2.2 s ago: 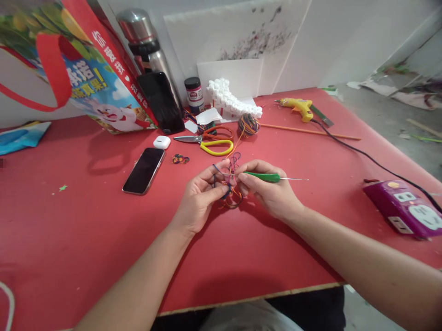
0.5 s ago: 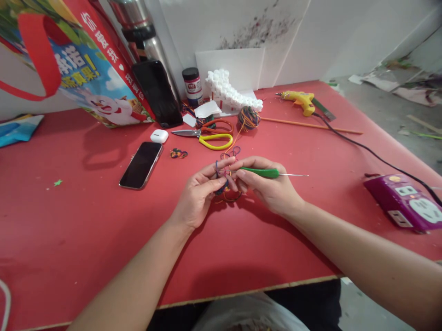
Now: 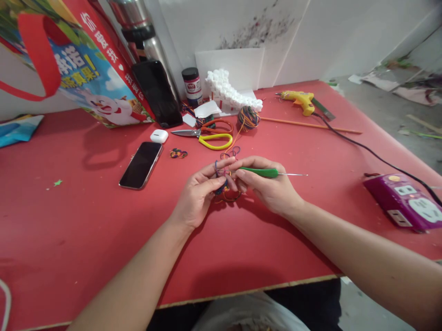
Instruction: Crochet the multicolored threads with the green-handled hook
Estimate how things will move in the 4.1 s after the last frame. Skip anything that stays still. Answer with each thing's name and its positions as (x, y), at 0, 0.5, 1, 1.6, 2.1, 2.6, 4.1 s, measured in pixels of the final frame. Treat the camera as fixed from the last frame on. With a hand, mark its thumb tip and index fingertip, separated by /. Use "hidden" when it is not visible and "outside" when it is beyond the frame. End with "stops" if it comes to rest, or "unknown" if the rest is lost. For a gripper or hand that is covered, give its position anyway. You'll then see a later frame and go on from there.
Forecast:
green-handled crochet hook: (266, 173) (266, 172) (267, 174) (260, 185) (257, 189) (255, 198) (267, 178)
small multicolored crochet piece with working thread: (224, 188) (224, 187) (224, 188) (229, 180) (224, 182) (222, 186) (229, 176)
left hand: (231, 177)/(238, 161) (231, 177)/(238, 160) (232, 176)/(236, 161) (238, 185)/(230, 157) (236, 188)/(230, 156) (237, 194)/(231, 155) (230, 175)/(224, 165)
right hand: (233, 172)/(231, 170) (234, 173)/(231, 170) (234, 172)/(230, 172) (234, 177)/(225, 174) (229, 184)/(220, 182) (232, 187)/(219, 184) (234, 170)/(235, 181)

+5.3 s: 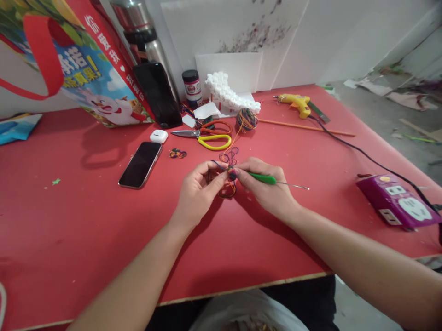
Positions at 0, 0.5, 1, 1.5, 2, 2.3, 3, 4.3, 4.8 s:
green-handled crochet hook: (264, 178) (270, 164) (275, 164) (269, 203) (267, 202) (262, 205) (264, 195) (265, 188) (266, 184)
small multicolored crochet piece with working thread: (231, 176) (249, 160) (246, 162) (233, 190) (233, 187) (230, 182) (229, 177) (229, 179) (225, 179)
left hand: (232, 172)/(228, 169) (224, 170)/(223, 158) (217, 166)/(219, 172) (217, 164)/(225, 167) (228, 168)/(237, 190) (243, 177)/(238, 167) (232, 176)/(231, 157) (232, 176)/(224, 159) (230, 174)/(223, 159)
right hand: (230, 171)/(232, 179) (243, 159)/(243, 164) (243, 158)/(244, 169) (237, 184)/(230, 185) (237, 184)/(226, 182) (239, 180)/(228, 179) (239, 180)/(227, 170) (241, 177)/(233, 174) (239, 181)/(238, 170)

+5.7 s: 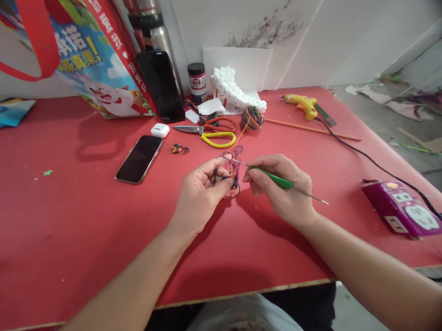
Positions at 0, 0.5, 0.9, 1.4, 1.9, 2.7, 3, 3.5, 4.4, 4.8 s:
green-handled crochet hook: (278, 180) (270, 189) (277, 172) (290, 174) (292, 173) (293, 171) (293, 171) (292, 174) (284, 181) (267, 202)
small multicolored crochet piece with working thread: (233, 181) (236, 182) (238, 187) (240, 192) (238, 190) (238, 184) (238, 185) (238, 186) (238, 180) (235, 181)
left hand: (244, 179)/(237, 166) (246, 178)/(236, 153) (248, 186)/(245, 160) (245, 188)/(249, 164) (240, 186)/(247, 162) (241, 185)/(243, 167) (240, 182)/(245, 163) (242, 184)/(247, 163) (245, 177)/(241, 166) (241, 176)/(237, 163)
right hand: (249, 174)/(248, 168) (244, 179)/(243, 174) (258, 170)/(251, 170) (267, 171)/(265, 181) (270, 168)/(267, 179) (268, 163)/(266, 175) (267, 164)/(265, 174) (263, 168)/(261, 176) (256, 169)/(252, 177) (239, 192)/(234, 187)

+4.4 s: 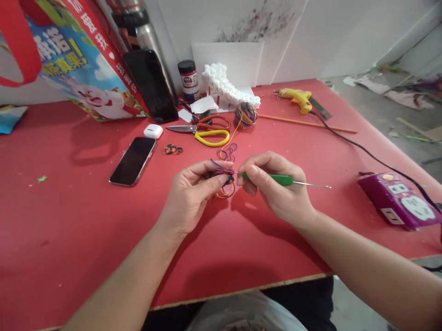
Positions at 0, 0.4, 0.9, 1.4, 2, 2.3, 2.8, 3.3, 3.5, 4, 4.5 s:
green-handled crochet hook: (274, 178) (257, 200) (255, 200) (280, 181) (279, 171) (271, 169) (269, 177) (265, 174) (265, 173) (255, 173) (256, 173)
small multicolored crochet piece with working thread: (228, 179) (225, 180) (224, 176) (223, 183) (227, 193) (229, 182) (226, 178) (227, 180) stops
left hand: (235, 176)/(231, 165) (232, 175)/(228, 162) (229, 171)/(228, 156) (227, 178)/(238, 167) (234, 187)/(244, 174) (237, 184)/(236, 163) (239, 181)/(229, 158) (237, 178)/(231, 162) (232, 173)/(228, 162) (232, 179)/(229, 168) (234, 180)/(230, 176)
right hand: (245, 168)/(243, 176) (230, 191)/(224, 187) (228, 188)/(225, 186) (242, 174)/(247, 184) (250, 169)/(254, 181) (250, 160)/(248, 173) (244, 170)/(241, 174) (245, 165)/(240, 171) (242, 165)/(237, 170) (247, 167)/(237, 173) (247, 166)/(234, 171)

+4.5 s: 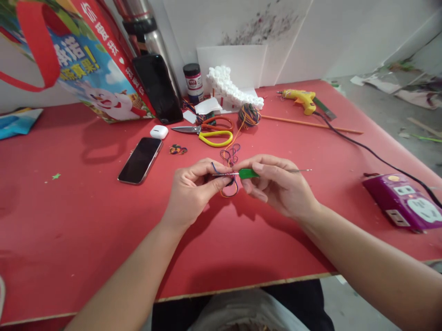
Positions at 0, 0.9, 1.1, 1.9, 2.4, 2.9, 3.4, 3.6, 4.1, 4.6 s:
green-handled crochet hook: (258, 173) (260, 171) (260, 171) (254, 169) (256, 171) (251, 182) (253, 177) (253, 174) (256, 173) (263, 170)
small multicolored crochet piece with working thread: (229, 181) (229, 181) (231, 181) (227, 174) (224, 176) (225, 176) (223, 178) (223, 177) (219, 176) (215, 176)
left hand: (237, 179)/(233, 175) (238, 177)/(230, 163) (241, 179)/(230, 160) (232, 170)/(227, 166) (230, 171)/(222, 155) (233, 171)/(224, 167) (234, 172)/(222, 173) (233, 170)/(223, 166) (229, 172)/(219, 153) (223, 173)/(216, 153)
right hand: (250, 166)/(237, 171) (250, 166)/(239, 170) (253, 166)/(240, 165) (248, 164)/(235, 161) (246, 169)/(235, 163) (237, 179)/(226, 168) (241, 176)/(230, 164) (244, 170)/(232, 163) (246, 169)/(234, 163) (250, 167)/(241, 161)

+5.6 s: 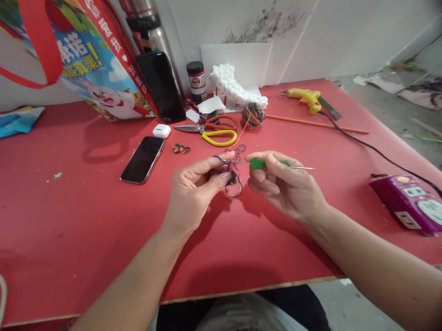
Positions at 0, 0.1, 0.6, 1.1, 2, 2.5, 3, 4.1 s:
green-handled crochet hook: (269, 164) (270, 164) (268, 167) (259, 187) (280, 169) (287, 169) (289, 169) (274, 212)
small multicolored crochet piece with working thread: (232, 176) (233, 176) (228, 177) (233, 181) (235, 196) (240, 201) (239, 201) (229, 179)
left hand: (236, 173)/(232, 154) (235, 171)/(232, 153) (234, 170)/(229, 155) (246, 172)/(233, 161) (241, 190)/(255, 179) (240, 199)/(262, 185) (235, 199)/(257, 189) (239, 175)/(232, 157)
right hand: (261, 156)/(250, 162) (262, 156)/(251, 162) (260, 160)/(246, 161) (241, 185)/(231, 172) (257, 171)/(255, 179) (259, 175)/(259, 183) (257, 176)/(260, 183) (243, 193)/(228, 186)

